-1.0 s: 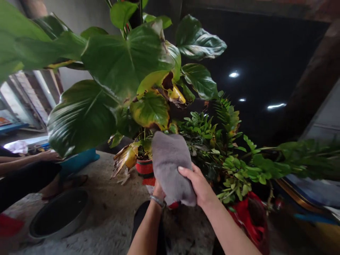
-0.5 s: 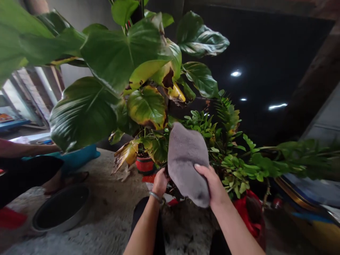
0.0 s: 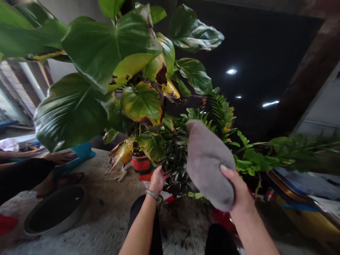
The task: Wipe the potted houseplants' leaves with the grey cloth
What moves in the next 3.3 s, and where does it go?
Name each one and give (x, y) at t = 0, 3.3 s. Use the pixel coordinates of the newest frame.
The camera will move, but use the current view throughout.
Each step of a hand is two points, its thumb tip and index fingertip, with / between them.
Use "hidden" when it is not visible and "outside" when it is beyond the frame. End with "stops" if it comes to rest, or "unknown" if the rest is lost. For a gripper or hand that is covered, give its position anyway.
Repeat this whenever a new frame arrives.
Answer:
grey cloth: (210, 164) (201, 169)
left hand: (164, 165)/(164, 164) (176, 171)/(173, 173)
right hand: (214, 167)/(211, 164) (205, 167)/(202, 166)

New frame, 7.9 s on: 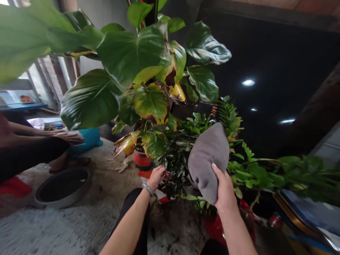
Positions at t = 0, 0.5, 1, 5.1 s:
grey cloth: (208, 161) (173, 200) hidden (192, 187)
left hand: (169, 167)/(166, 169) (132, 167)/(130, 165) (148, 153)/(148, 149) unknown
right hand: (210, 167)/(208, 165) (180, 197)/(176, 198) unknown

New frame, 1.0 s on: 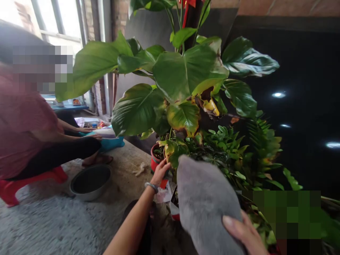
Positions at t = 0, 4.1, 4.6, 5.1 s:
grey cloth: hidden (229, 216) (221, 244) (198, 227)

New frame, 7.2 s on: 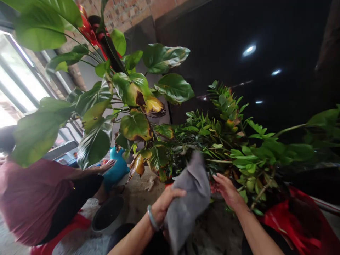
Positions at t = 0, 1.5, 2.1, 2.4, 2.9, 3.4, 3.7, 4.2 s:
grey cloth: hidden hidden (196, 155) (190, 187) (188, 218) (184, 222) (158, 157) (165, 196)
right hand: (211, 176)/(213, 178) (213, 177)/(218, 180) (215, 178)/(221, 183) (217, 179)/(223, 185) (219, 177)/(224, 184) (219, 179)/(223, 185) (219, 178)/(223, 185) (220, 182)/(224, 187)

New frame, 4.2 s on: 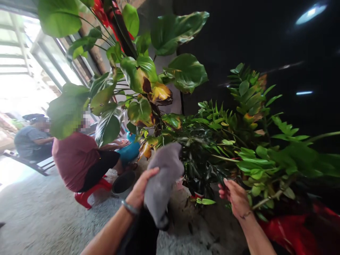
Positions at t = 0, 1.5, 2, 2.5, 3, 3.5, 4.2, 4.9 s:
grey cloth: (163, 181) (185, 188) (192, 169) (191, 165) (191, 159) (186, 174) (177, 201) (177, 200)
left hand: (160, 172)/(164, 173) (179, 181)/(186, 185) (187, 168)/(189, 167) (185, 163)/(188, 164) (190, 161)/(189, 161) unknown
right hand: (220, 178)/(224, 184) (215, 175)/(219, 184) (214, 175)/(219, 184) (215, 174)/(218, 183) (215, 174)/(211, 182) unknown

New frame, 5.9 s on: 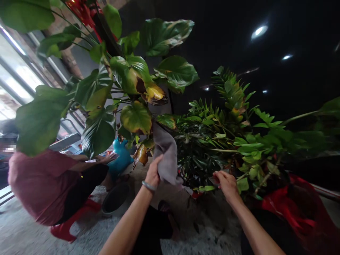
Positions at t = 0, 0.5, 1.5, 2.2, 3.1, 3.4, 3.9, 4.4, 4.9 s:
grey cloth: (166, 156) (160, 140) (164, 191) (176, 173) (189, 194) (182, 146) (188, 157) (180, 177) (173, 196)
left hand: (167, 163)/(167, 163) (157, 148)/(159, 147) (160, 179)/(166, 180) (171, 167)/(170, 163) (189, 183)/(189, 177) (179, 149)/(178, 145) (183, 154)/(184, 152) (171, 171)/(174, 162) (170, 184)/(168, 180)
right hand: (216, 171)/(212, 177) (214, 171)/(212, 176) (216, 173)/(214, 177) (216, 172)/(214, 177) (214, 178)/(215, 183) (214, 175)/(213, 180) (214, 175)/(215, 180) stops

